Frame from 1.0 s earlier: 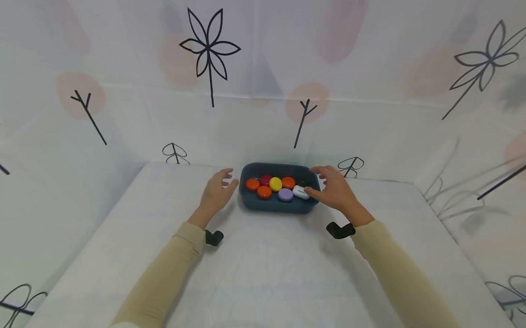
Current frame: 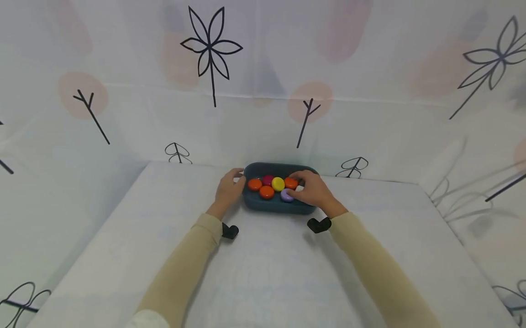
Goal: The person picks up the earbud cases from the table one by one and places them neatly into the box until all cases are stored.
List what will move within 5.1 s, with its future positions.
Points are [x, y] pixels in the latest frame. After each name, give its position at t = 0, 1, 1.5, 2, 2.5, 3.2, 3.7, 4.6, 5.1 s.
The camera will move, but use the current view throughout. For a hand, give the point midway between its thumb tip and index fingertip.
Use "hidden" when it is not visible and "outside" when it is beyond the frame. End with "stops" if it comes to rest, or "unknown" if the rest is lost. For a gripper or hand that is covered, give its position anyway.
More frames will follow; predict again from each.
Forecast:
round purple earbud case: [288, 195] [288, 194] [287, 194] [287, 194] [288, 193] [289, 188] [292, 187] [280, 195] [268, 209]
right hand: [296, 186] [293, 190] [293, 193] [293, 194] [294, 192] [295, 188] [298, 188] [287, 197] [274, 212]

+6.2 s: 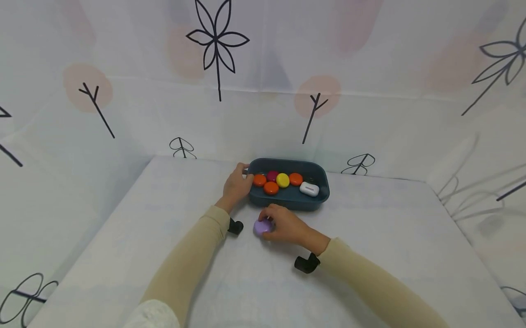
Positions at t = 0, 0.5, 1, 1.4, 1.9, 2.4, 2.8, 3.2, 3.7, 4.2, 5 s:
right hand: [268, 230] [267, 232] [270, 223] [280, 200] [295, 187] [304, 184] [306, 185] [310, 186] [310, 189] stops

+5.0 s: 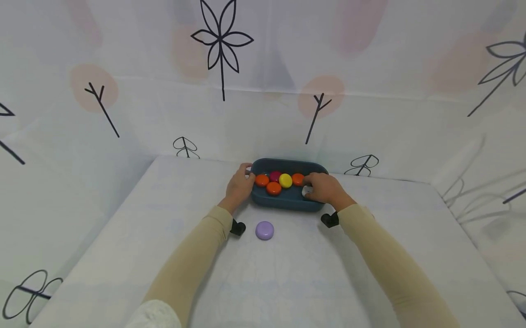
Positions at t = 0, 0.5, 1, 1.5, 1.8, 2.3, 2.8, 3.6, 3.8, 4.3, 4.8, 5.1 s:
white rectangular earbud case: [307, 190] [307, 191] [307, 191] [307, 192] [307, 192] [306, 191] [306, 189] [303, 186] [303, 187] [301, 193] [296, 201] [292, 211]
right hand: [311, 191] [311, 192] [312, 194] [311, 195] [311, 196] [310, 194] [310, 192] [306, 189] [306, 190] [303, 196] [299, 205] [296, 215]

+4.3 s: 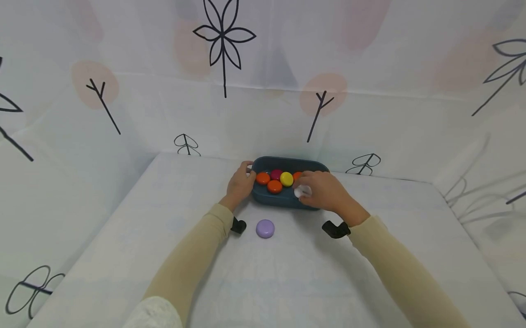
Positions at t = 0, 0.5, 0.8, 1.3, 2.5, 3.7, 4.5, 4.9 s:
white rectangular earbud case: [302, 191] [298, 200] [294, 210] [288, 222] [284, 230] stops
right hand: [305, 194] [301, 204] [297, 213] [290, 225] [285, 233] [296, 190] [295, 177] [292, 178]

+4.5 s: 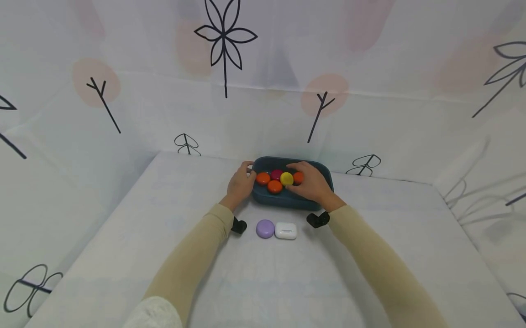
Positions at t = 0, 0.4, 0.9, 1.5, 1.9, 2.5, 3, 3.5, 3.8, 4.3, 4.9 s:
round yellow earbud case: [287, 179] [287, 179] [287, 179] [287, 179] [287, 179] [287, 177] [287, 175] [287, 175] [289, 176] [293, 181] [299, 191]
right hand: [295, 178] [292, 178] [290, 180] [292, 181] [291, 181] [291, 179] [291, 175] [290, 176] [292, 178] [296, 180] [302, 193]

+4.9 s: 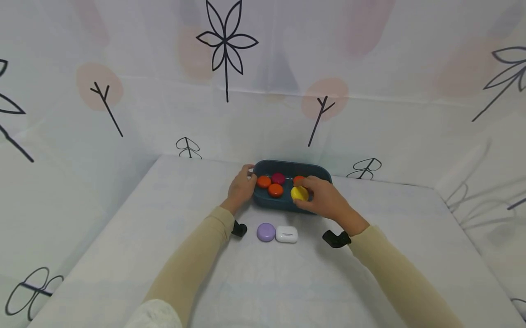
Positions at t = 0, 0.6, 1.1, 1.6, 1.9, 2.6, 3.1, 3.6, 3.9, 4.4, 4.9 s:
round yellow earbud case: [299, 194] [303, 213] [307, 225] [308, 232] stops
right hand: [302, 196] [306, 216] [310, 228] [311, 235] [309, 236] [306, 233] [306, 227] [315, 203] [320, 195] [323, 185] [323, 182]

